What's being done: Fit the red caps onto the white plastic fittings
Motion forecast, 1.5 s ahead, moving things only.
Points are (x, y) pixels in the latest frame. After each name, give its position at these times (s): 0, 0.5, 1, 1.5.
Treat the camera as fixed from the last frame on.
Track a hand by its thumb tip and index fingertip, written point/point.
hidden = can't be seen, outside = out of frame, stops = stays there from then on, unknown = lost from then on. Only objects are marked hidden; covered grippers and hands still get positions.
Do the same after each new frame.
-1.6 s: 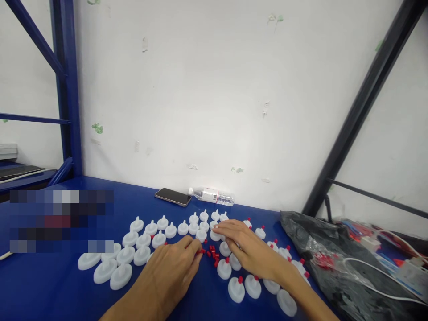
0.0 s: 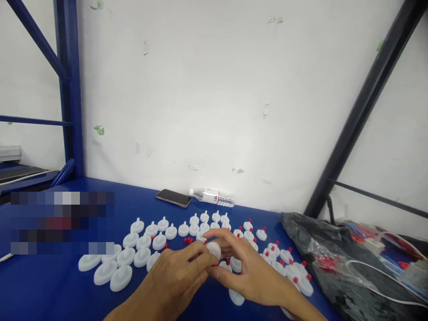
white plastic fitting: (213, 251) (232, 230) (226, 235) (217, 241)
left hand: (205, 259)/(218, 265) (195, 247)/(208, 248) (168, 237)/(176, 236) (146, 255)/(156, 257)
right hand: (211, 276)/(202, 241) (225, 237)/(225, 233) (224, 226)/(222, 230) (222, 233)/(215, 235)

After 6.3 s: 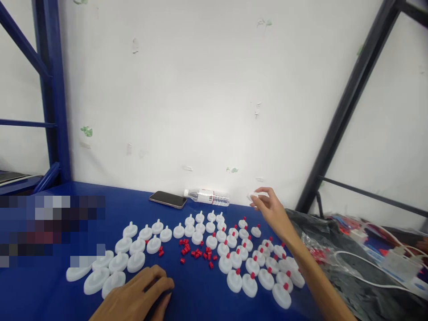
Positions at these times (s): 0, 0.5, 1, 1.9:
white plastic fitting: (258, 196) (267, 229) (255, 233) (255, 233)
right hand: (253, 195)/(253, 191) (262, 222)/(265, 220) (250, 205)/(250, 210) (209, 273)/(213, 269)

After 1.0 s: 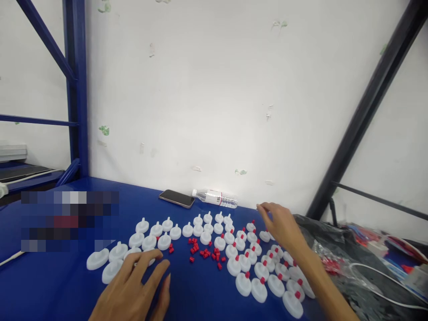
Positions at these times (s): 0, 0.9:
right hand: (259, 207)/(258, 213) (218, 272)/(221, 269)

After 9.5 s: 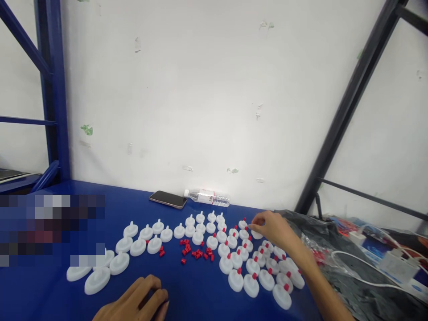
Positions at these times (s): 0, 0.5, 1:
right hand: (250, 223)/(254, 227) (250, 217)/(252, 222) (217, 234)/(208, 235)

